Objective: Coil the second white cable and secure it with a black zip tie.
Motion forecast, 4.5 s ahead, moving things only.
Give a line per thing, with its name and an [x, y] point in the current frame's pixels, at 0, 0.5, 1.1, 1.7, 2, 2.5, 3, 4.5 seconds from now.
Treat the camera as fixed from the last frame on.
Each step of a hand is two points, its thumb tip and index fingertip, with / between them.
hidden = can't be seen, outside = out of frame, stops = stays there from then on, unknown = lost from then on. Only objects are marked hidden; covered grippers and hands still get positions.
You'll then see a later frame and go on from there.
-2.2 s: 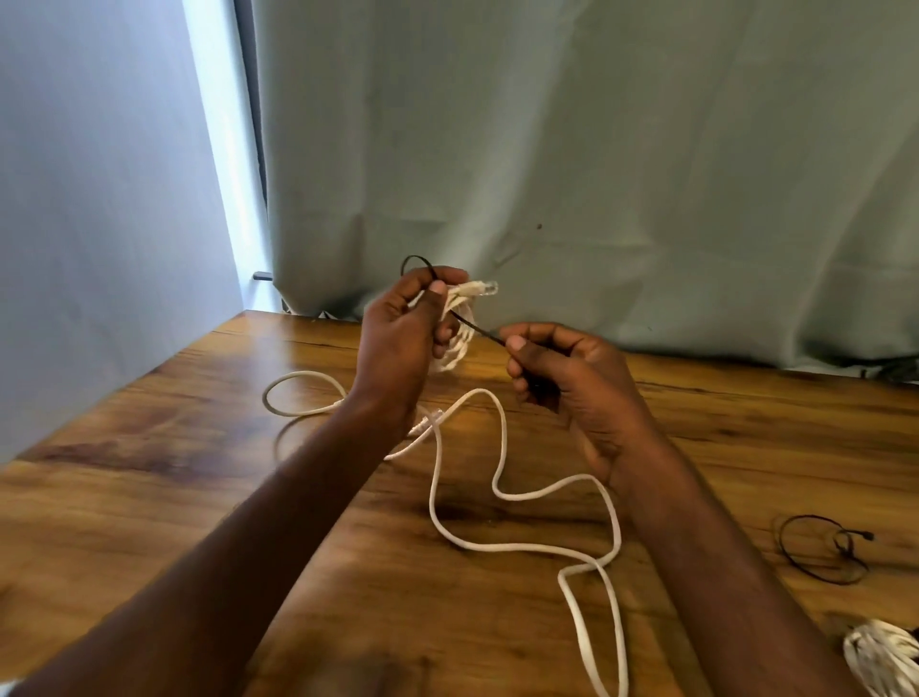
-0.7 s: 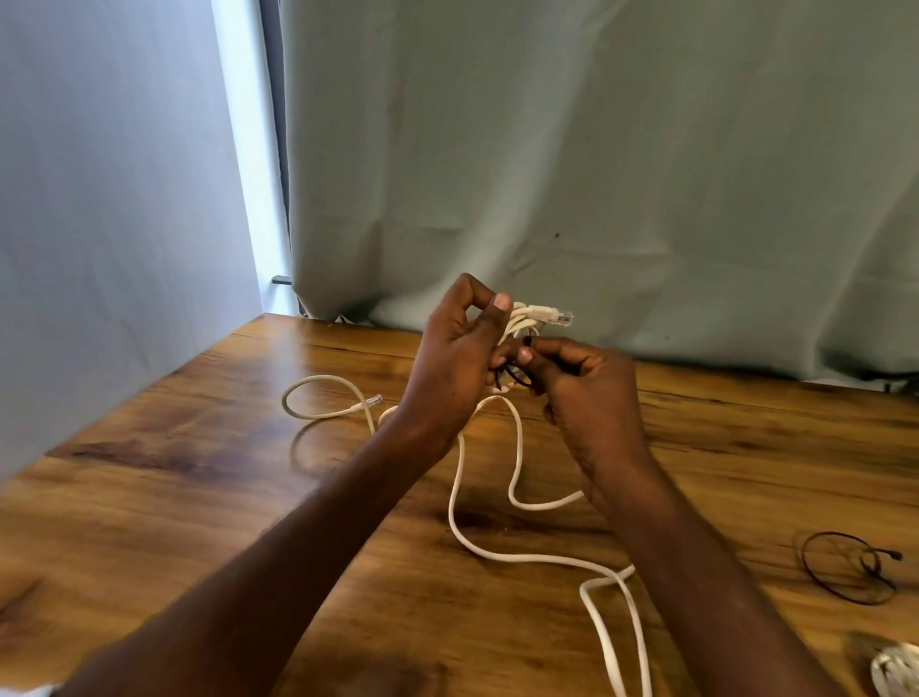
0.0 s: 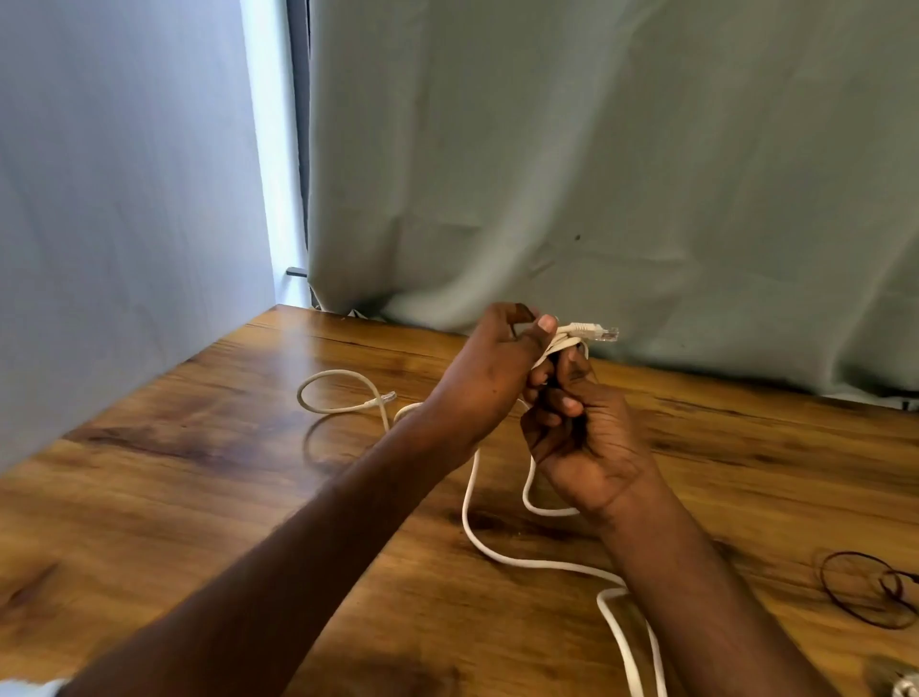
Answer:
coiled white cable: [566, 342] [488, 341] [481, 341] [555, 359] [557, 362] [541, 372] [542, 394] [530, 393]
black zip tie: [553, 374] [499, 322] [499, 331] [552, 395] [552, 404] [547, 410] [549, 387] [563, 341]
left hand: [545, 317]/[552, 329] [463, 291]/[486, 298] [447, 294]/[473, 298] [551, 332]/[553, 336] [557, 336]/[556, 337] [546, 340]/[541, 349] [549, 356]/[546, 367] [544, 340]/[546, 340]
right hand: [555, 354]/[545, 348] [560, 335]/[547, 323] [650, 325]/[631, 316] [588, 320]/[586, 318] [580, 330]/[576, 326] [559, 342]/[553, 338] [566, 358]/[563, 345] [573, 342]/[575, 335]

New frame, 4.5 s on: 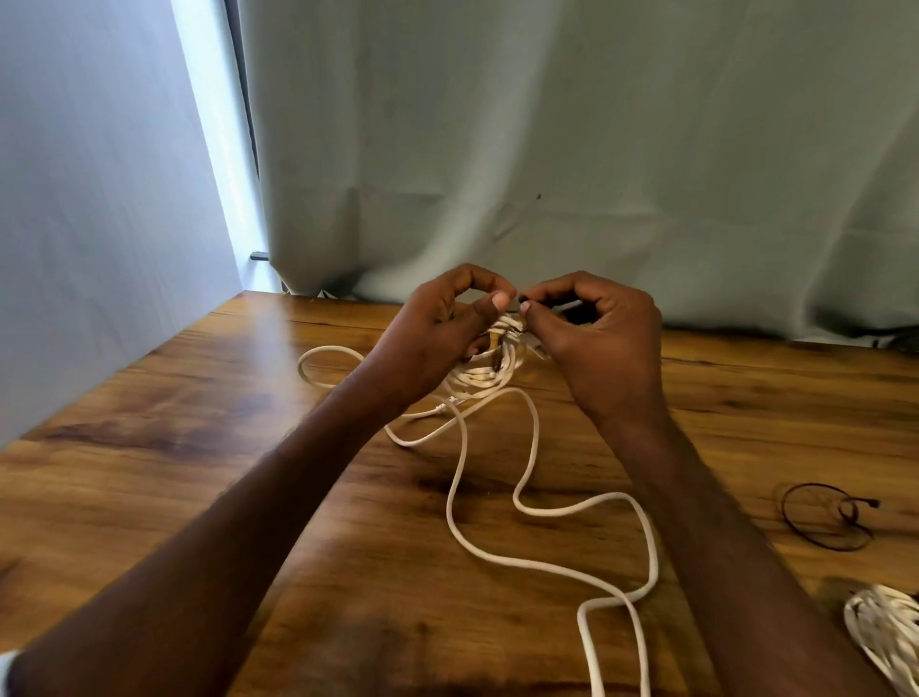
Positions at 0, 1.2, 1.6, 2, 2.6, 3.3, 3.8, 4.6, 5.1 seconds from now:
black zip tie: [520, 300] [517, 376] [516, 368] [524, 374] [519, 372] [516, 372] [496, 364] [538, 308] [516, 318]
left hand: [501, 301]/[505, 301] [505, 315]/[506, 309] [503, 310]/[501, 303] [509, 315]/[508, 307] [509, 317]/[510, 308] [509, 319]/[507, 312] [505, 312]/[504, 307] [488, 297]/[490, 302] [477, 297]/[470, 300]
right hand: [529, 300]/[530, 292] [541, 302]/[532, 291] [543, 302]/[560, 293] [539, 307]/[539, 301] [545, 304]/[544, 297] [548, 300]/[540, 290] [535, 302]/[528, 292] [601, 275]/[600, 258] [568, 283]/[558, 277]

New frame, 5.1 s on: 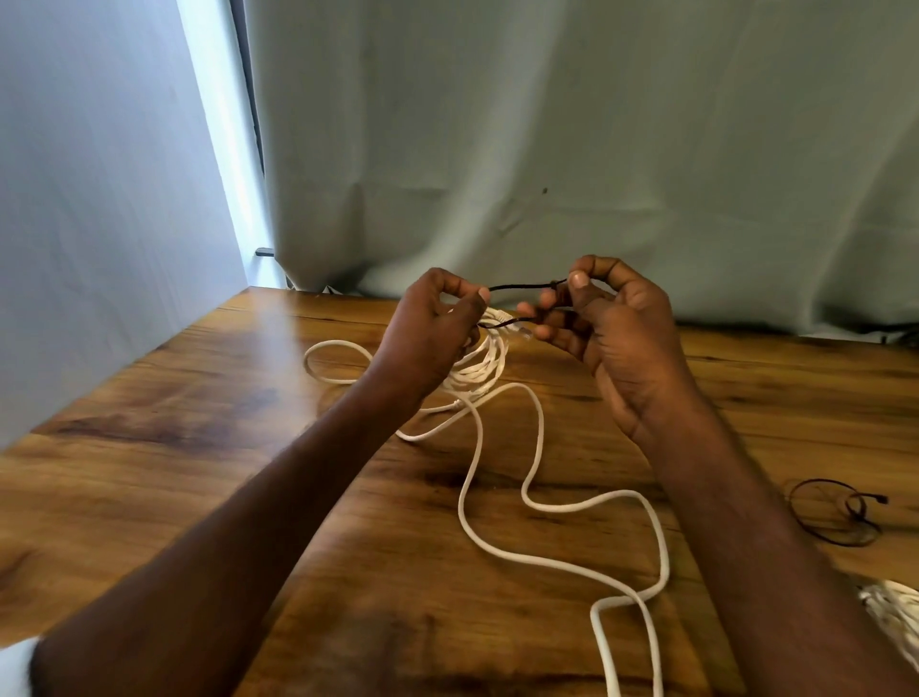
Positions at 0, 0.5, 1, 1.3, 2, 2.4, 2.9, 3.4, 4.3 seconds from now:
coiled white cable: [480, 354] [507, 365] [486, 356] [499, 355] [501, 364] [499, 363] [507, 356] [483, 332] [482, 337]
black zip tie: [523, 313] [539, 315] [535, 312] [545, 307] [530, 304] [531, 307] [527, 320] [492, 318] [488, 327]
left hand: [483, 292]/[476, 295] [500, 302]/[513, 308] [477, 296]/[478, 301] [490, 299]/[489, 301] [489, 305]/[494, 306] [483, 298]/[487, 303] [480, 294]/[491, 303] [449, 295]/[464, 300] [450, 300]/[456, 309]
right hand: [575, 277]/[565, 271] [597, 282]/[594, 271] [579, 270]/[570, 257] [601, 270]/[596, 257] [570, 273]/[567, 259] [570, 273]/[568, 254] [587, 289]/[589, 265] [543, 309]/[534, 289] [528, 295]/[526, 262]

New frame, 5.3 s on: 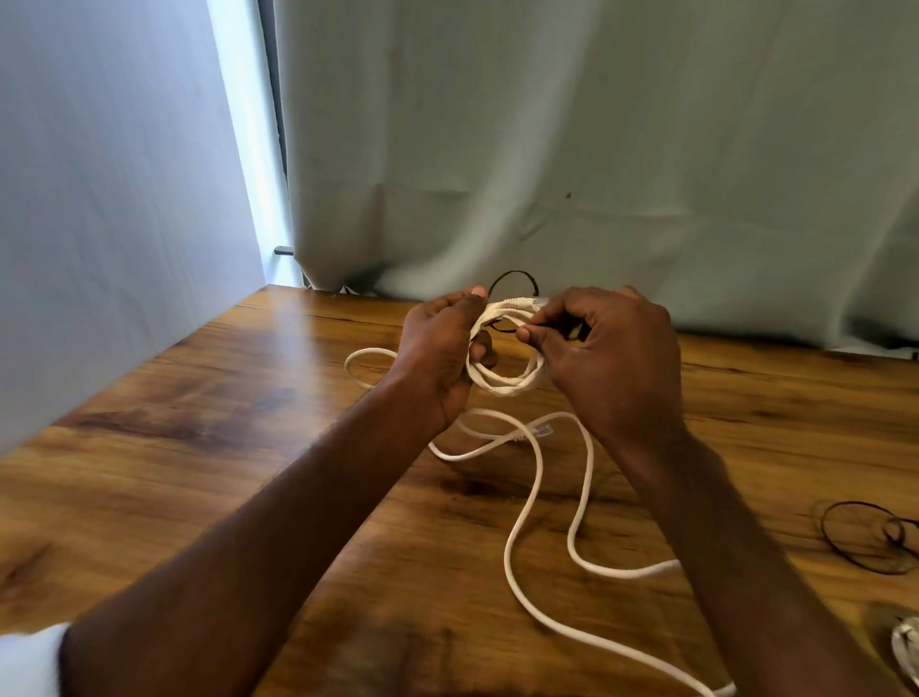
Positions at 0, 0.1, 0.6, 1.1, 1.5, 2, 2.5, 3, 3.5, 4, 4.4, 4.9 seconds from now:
coiled white cable: [505, 346] [498, 342] [504, 354] [524, 375] [545, 391] [535, 390] [522, 378] [514, 369] [521, 383] stops
black zip tie: [510, 276] [499, 288] [487, 293] [522, 285] [564, 337] [560, 340] [526, 365] [534, 342] [540, 361] [544, 369] stops
left hand: [483, 296]/[494, 307] [478, 298]/[488, 308] [493, 304]/[472, 292] [511, 307]/[511, 295] [545, 323]/[554, 320] [539, 318]/[540, 307] [522, 295]/[531, 309] [516, 302]/[522, 299] [531, 315]/[544, 295] stops
right hand: [520, 325]/[532, 318] [515, 322]/[530, 326] [506, 329]/[518, 323] [536, 300]/[545, 300] [572, 287]/[583, 294] [577, 289]/[587, 294] [530, 316]/[534, 322] [585, 274]/[584, 274] [573, 296]/[561, 296] [566, 298]/[556, 299] [571, 294]/[561, 295] [567, 296]/[555, 303]

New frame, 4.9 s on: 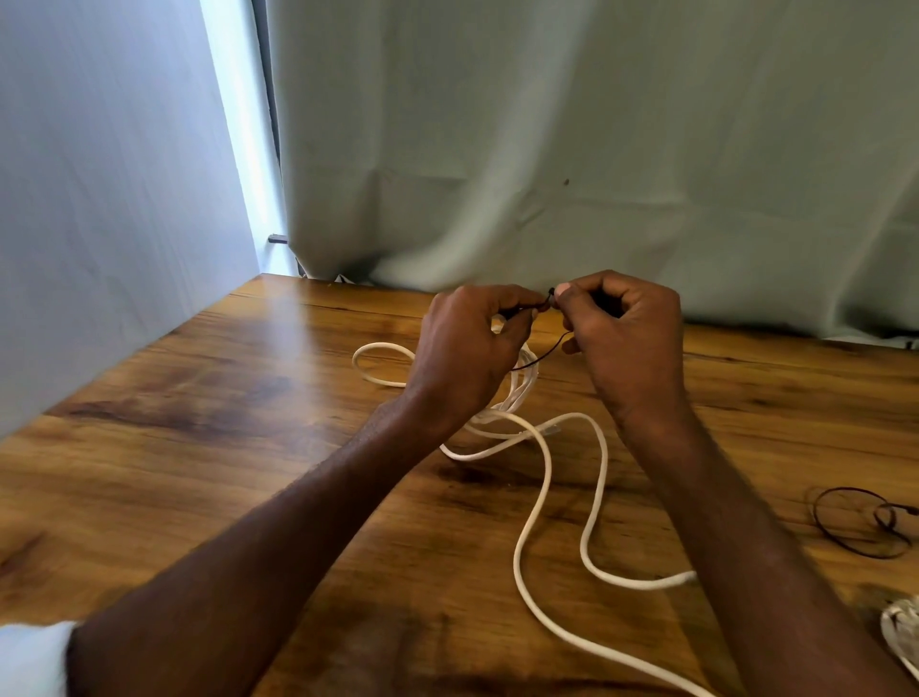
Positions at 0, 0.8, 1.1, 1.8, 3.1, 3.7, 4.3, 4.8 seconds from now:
coiled white cable: [517, 374] [516, 375] [520, 378] [516, 381] [517, 375] [522, 382] [512, 370] [504, 351]
black zip tie: [543, 356] [541, 360] [536, 358] [537, 358] [526, 356] [541, 348] [548, 320] [508, 317]
left hand: [529, 305]/[544, 289] [529, 307]/[545, 294] [536, 304]/[548, 298] [536, 304]/[545, 293] [529, 304]/[537, 289] [539, 315]/[542, 303] [522, 294]/[520, 306] [495, 255]/[496, 301]
right hand: [564, 283]/[553, 290] [561, 289]/[551, 298] [569, 286]/[556, 295] [572, 283]/[558, 296] [558, 299]/[553, 287] [558, 302]/[553, 302] [657, 262]/[667, 268] [504, 323]/[523, 308]

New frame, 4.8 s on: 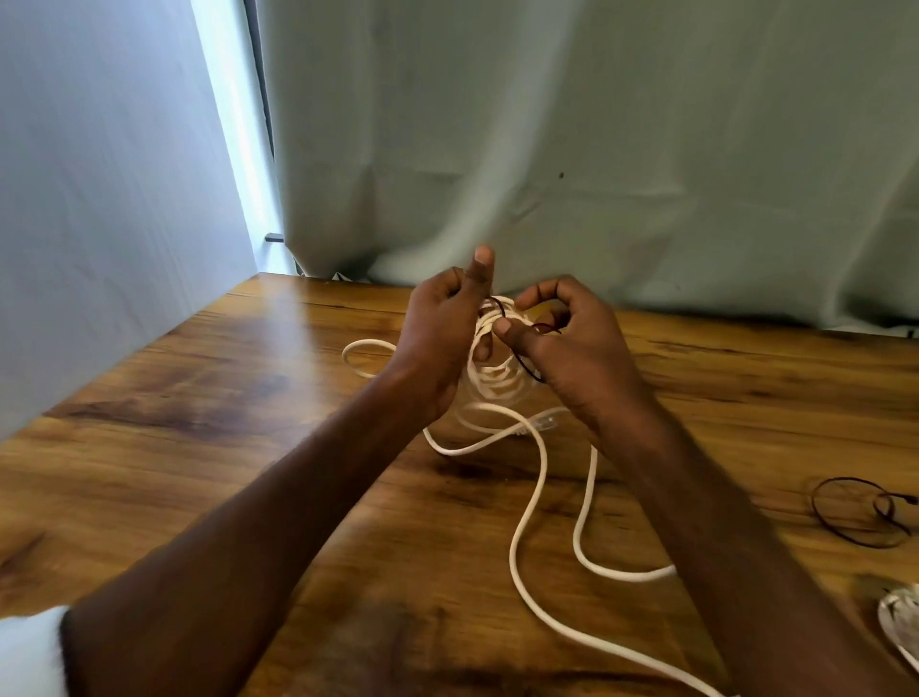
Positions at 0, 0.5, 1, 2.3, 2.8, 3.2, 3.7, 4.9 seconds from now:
coiled white cable: [500, 346] [506, 323] [505, 317] [507, 300] [526, 304] [522, 315] [544, 343] [503, 313]
black zip tie: [503, 312] [509, 288] [508, 282] [508, 278] [531, 273] [544, 281] [557, 296] [510, 309]
left hand: [488, 250]/[491, 296] [487, 275]/[495, 261] [486, 260]/[490, 247] [493, 270]/[505, 262] [510, 277]/[518, 263] [529, 286]/[516, 274] [555, 319]/[549, 286] [497, 273]/[501, 285]
right hand: [499, 318]/[518, 303] [520, 291]/[530, 296] [529, 303]/[510, 303] [521, 288]/[515, 298] [565, 267]/[548, 282] [555, 246]/[568, 271] [558, 273]/[549, 296] [528, 298]/[537, 280]

